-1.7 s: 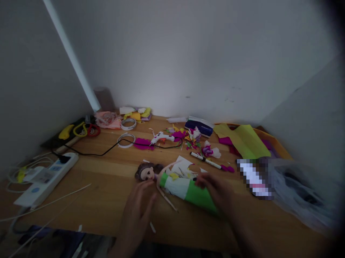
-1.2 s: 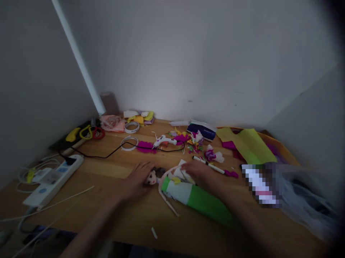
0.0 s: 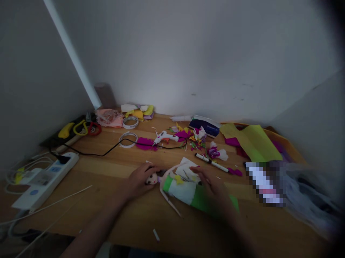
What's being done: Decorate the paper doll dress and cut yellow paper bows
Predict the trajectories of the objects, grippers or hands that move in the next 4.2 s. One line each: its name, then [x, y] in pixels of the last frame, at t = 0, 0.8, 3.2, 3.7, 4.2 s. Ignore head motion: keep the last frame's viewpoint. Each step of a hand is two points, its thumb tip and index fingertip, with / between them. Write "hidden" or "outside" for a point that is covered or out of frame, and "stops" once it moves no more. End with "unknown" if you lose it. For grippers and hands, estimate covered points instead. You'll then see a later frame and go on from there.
doll in green and white paper dress: [190, 193] [158, 209] [156, 243] [159, 228] [162, 209]
white hot glue gun: [164, 137] [164, 137] [164, 137] [163, 136] [129, 83]
black-handled scissors: [198, 180] [197, 182] [221, 180] [206, 175] [206, 175]
white paper with cut-outs: [189, 168] [193, 175] [172, 160] stops
left hand: [152, 181]/[159, 171] [107, 197]/[114, 187] [90, 237]/[96, 218] [96, 228]/[105, 214] [113, 206]/[118, 196]
right hand: [200, 176]/[192, 171] [201, 186]/[198, 183] [223, 178]/[228, 179] [168, 139]/[168, 134] [144, 92]/[144, 86]

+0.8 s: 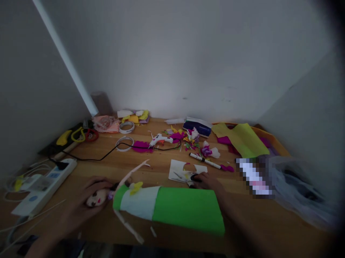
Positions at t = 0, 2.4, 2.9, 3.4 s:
doll in green and white paper dress: [153, 204] [152, 235] [155, 222] [157, 206]
white hot glue gun: [160, 139] [160, 139] [158, 138] [123, 91]
black-handled scissors: [191, 179] [214, 176] [199, 172] [199, 172]
white paper with cut-outs: [186, 172] [167, 160] stops
left hand: [105, 196]/[111, 187] [89, 236]/[96, 218] [95, 227]/[104, 213] [111, 206]/[116, 196]
right hand: [196, 183]/[193, 180] [216, 174]/[220, 175] [163, 140]/[163, 136] [137, 98]/[138, 93]

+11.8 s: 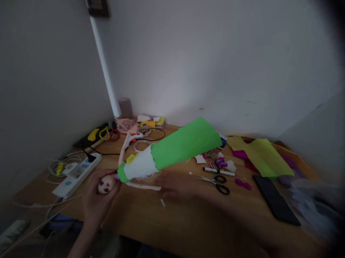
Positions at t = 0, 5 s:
doll in green and white paper dress: [152, 160] [179, 190]
left hand: [120, 179]/[114, 173] [145, 191]/[147, 184]

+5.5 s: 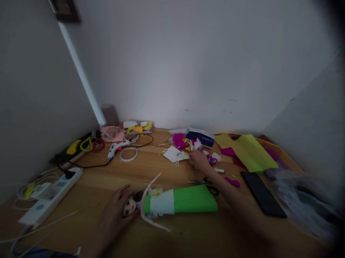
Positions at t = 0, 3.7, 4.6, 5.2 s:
doll in green and white paper dress: [170, 202] [166, 196] stops
yellow crepe paper sheet: [250, 151] [227, 246] [193, 192] [190, 188]
left hand: [134, 207]/[136, 192] [193, 191]/[191, 194] [176, 220]/[181, 219] [175, 214]/[172, 215]

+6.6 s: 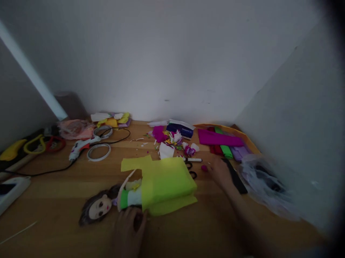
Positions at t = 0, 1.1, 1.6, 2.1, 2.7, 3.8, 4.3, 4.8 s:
doll in green and white paper dress: [139, 196] [139, 196] [139, 196] [139, 196] [139, 196] [139, 196] [147, 196] [150, 193]
yellow crepe paper sheet: [164, 183] [164, 183] [164, 183] [164, 183] [164, 183] [165, 199] [221, 160] [180, 141]
right hand: [203, 163]/[204, 158] [238, 179]/[238, 178] [238, 180]/[237, 176] [233, 180]/[234, 175] [241, 181]/[241, 180] [203, 217]/[198, 200] [230, 148]/[227, 143] [160, 178]/[159, 166]

